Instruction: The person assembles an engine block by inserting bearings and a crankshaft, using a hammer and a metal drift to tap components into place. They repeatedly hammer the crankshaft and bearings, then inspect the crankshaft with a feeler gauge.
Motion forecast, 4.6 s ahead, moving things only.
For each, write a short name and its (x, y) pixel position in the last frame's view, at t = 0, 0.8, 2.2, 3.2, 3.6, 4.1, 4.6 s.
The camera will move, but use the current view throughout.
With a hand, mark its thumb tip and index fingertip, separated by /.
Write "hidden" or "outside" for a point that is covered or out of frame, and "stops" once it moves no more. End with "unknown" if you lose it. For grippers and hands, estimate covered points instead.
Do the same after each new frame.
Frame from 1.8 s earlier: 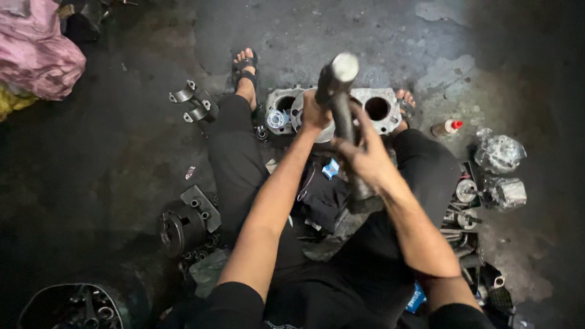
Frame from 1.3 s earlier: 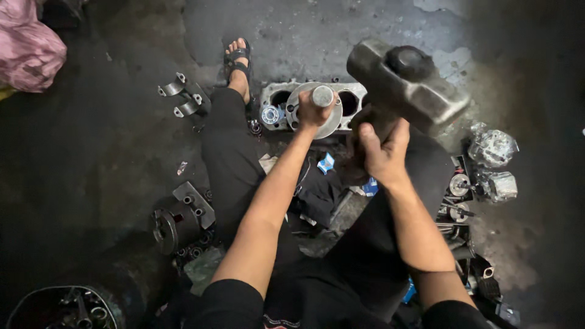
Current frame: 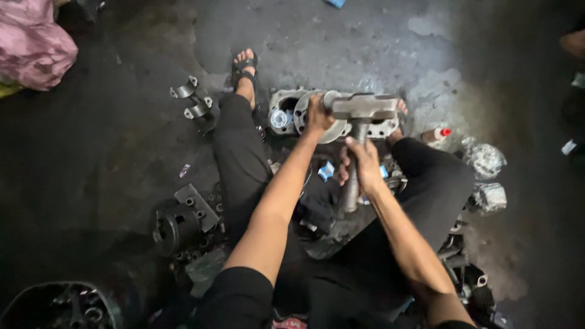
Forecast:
steel sledgehammer: (361, 123) (350, 112) (432, 117) (438, 108) (399, 64) (395, 115) (358, 95)
left hand: (341, 105)/(340, 92) (346, 106)/(340, 101) stops
right hand: (351, 140)/(351, 145) (346, 139)/(349, 128) (395, 134)/(393, 131) (392, 119)/(395, 109) (376, 97)/(391, 82) (380, 130)/(374, 133) (355, 108)/(361, 102)

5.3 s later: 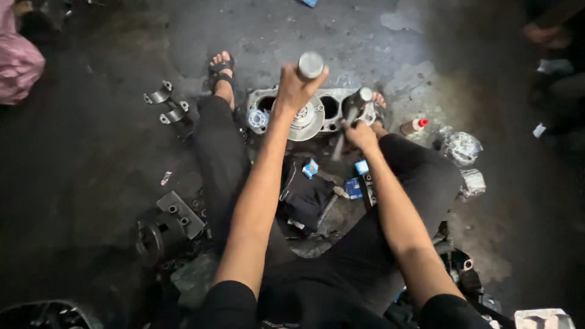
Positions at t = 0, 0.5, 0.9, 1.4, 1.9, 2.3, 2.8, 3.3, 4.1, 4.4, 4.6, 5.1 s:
cylindrical metal drift: (308, 71) (395, 170) (432, 240) hidden hidden hidden hidden hidden hidden hidden hidden hidden
crankshaft with connecting rod: (301, 116) (301, 116) (300, 113) (308, 106) (292, 93) (301, 118) (298, 126) (301, 108) stops
steel ball bearing: (258, 118) (258, 118) (258, 118) (258, 118) (258, 118) (258, 118) (258, 118) (258, 118) (261, 118) (262, 118) (273, 92) (309, 92)
clear bluish plastic wrapper: (260, 119) (260, 119) (260, 119) (260, 119) (260, 119) (260, 119) (260, 119) (260, 119) (262, 118) (263, 118) (275, 92) (310, 92)
left hand: (327, 71)/(320, 73) (324, 87)/(316, 75) (314, 113)/(294, 91) (315, 93)/(314, 72) (271, 76)/(285, 64) (308, 93)/(298, 99) (310, 111)/(295, 109) (297, 148)/(275, 111) (273, 120)/(251, 101) (270, 119)/(248, 108) (285, 97)/(277, 91) (305, 107)/(312, 96)
right hand: (339, 114)/(350, 118) (430, 138)/(398, 146) (459, 225)/(443, 220) (442, 166)/(440, 161) (308, 134)/(313, 133) (297, 139)/(296, 140) (302, 129)/(301, 138) (331, 112)/(333, 114) (326, 131)/(332, 128) (325, 133)/(332, 127) (324, 127)/(331, 124) (321, 88)/(317, 92)

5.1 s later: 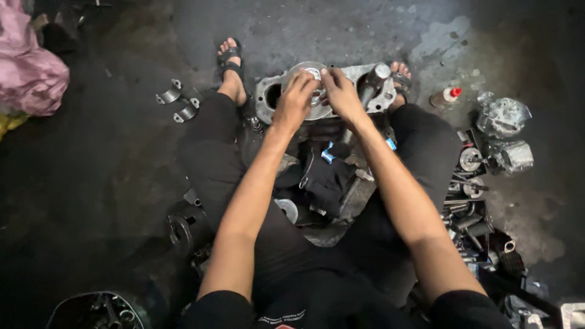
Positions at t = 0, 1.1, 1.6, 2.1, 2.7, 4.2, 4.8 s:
steel ball bearing: (313, 78) (303, 72) (339, 53) (345, 56) (341, 50) (317, 75) (371, 56)
clear bluish plastic wrapper: (313, 78) (305, 71) (329, 53) (327, 61) (326, 51) (259, 77) (289, 84)
left hand: (310, 93)/(316, 81) (306, 72)/(309, 69) (322, 47)/(329, 43) (339, 68)/(334, 55) (327, 58)/(328, 41) unknown
right hand: (326, 71)/(323, 74) (299, 50)/(306, 47) (337, 76)/(338, 37) (348, 67)/(355, 34) (335, 64)/(343, 40) (301, 96)/(312, 68) (362, 64)/(363, 58)

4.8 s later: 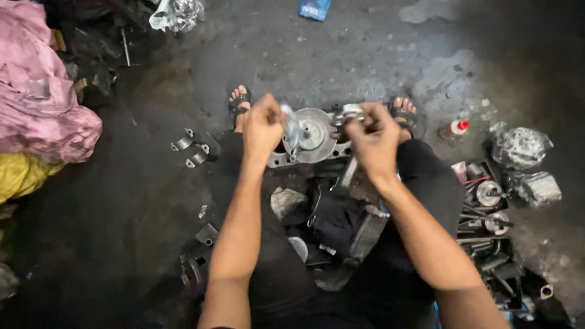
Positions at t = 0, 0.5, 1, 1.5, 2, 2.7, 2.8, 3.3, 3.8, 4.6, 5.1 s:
steel sledgehammer: (352, 164) (352, 164) (352, 164) (352, 164) (352, 164) (352, 164) (352, 164) (352, 164) (370, 132) (405, 129) (431, 50)
cylindrical metal drift: hidden hidden hidden hidden hidden (446, 274) (447, 271) (469, 202) (314, 117) (313, 123) (314, 122)
steel ball bearing: (350, 114) (348, 118) (306, 130) (308, 130) (311, 135) (314, 139) (314, 139) (314, 139) hidden hidden hidden
clear bluish plastic wrapper: (291, 128) (328, 216) stops
left hand: (288, 121)/(288, 119) (308, 136)/(314, 122) (284, 116)/(283, 105) (309, 140)/(301, 118) (311, 146)/(304, 126) (230, 183)/(221, 170) (229, 195)/(220, 180) (336, 195)/(345, 180) (337, 112)/(328, 116) (329, 115)/(318, 112) (329, 117)/(320, 110)
right hand: (346, 117)/(347, 112) (361, 114)/(345, 112) (313, 143)/(314, 127) (328, 148)/(337, 125) (362, 230)/(363, 223) (421, 269)/(437, 256) (425, 271)/(437, 257) (451, 236)/(456, 238) (350, 136)/(378, 125) (372, 144)/(382, 132) (428, 48)/outside

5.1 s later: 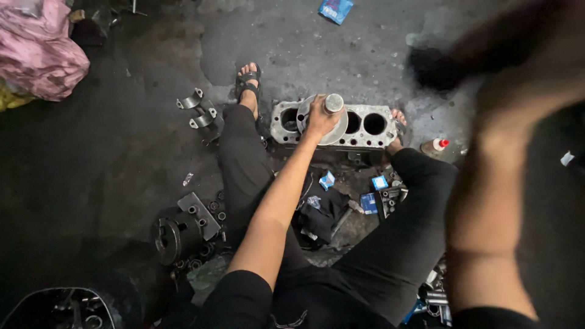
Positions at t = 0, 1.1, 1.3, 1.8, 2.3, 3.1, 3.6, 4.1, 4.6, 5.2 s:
steel sledgehammer: (512, 32) (480, 56) (346, 124) (469, 84) (346, 124) (350, 110) (399, 96) (376, 131) (372, 136) (372, 136)
cylindrical metal drift: (332, 106) (331, 107) (325, 112) (331, 108) (325, 111) (327, 110) (328, 109) (308, 76) hidden hidden
left hand: (348, 103)/(340, 95) (344, 103)/(337, 100) (342, 105)/(334, 99) (343, 105)/(334, 96) (340, 109)/(335, 94) (342, 106)/(334, 94) (347, 105)/(326, 87) (338, 79)/(335, 82) (287, 67)/(283, 77) (304, 75)/(300, 76)
right hand: (494, 38)/outside (474, 41)/(539, 5) (340, 150)/(346, 143) (401, 121)/(396, 119) (334, 150)/(339, 141) (343, 131)/(349, 123) (386, 114)/(386, 117) (365, 138)/(382, 141) (298, 146)/(293, 127) unknown

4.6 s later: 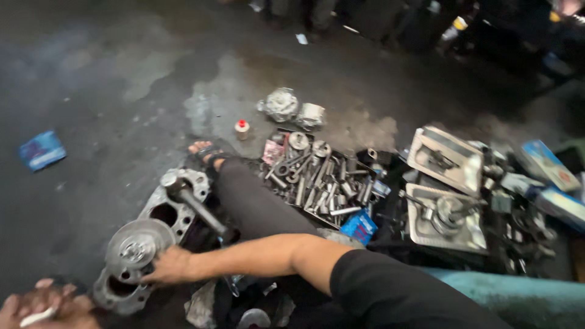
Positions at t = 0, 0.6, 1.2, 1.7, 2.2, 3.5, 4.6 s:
cylindrical metal drift: hidden hidden (12, 307) (21, 295) (28, 287) hidden (42, 291)
crankshaft with connecting rod: (137, 249) (138, 252) (131, 250) (101, 272) (113, 263) (135, 250) (135, 250)
left hand: (23, 287)/(36, 295) (54, 263)/(54, 266) (39, 275)/(39, 286) (44, 273)/(62, 282) (49, 272)/(60, 281) (117, 224)/(92, 224) (53, 277)/(56, 283)

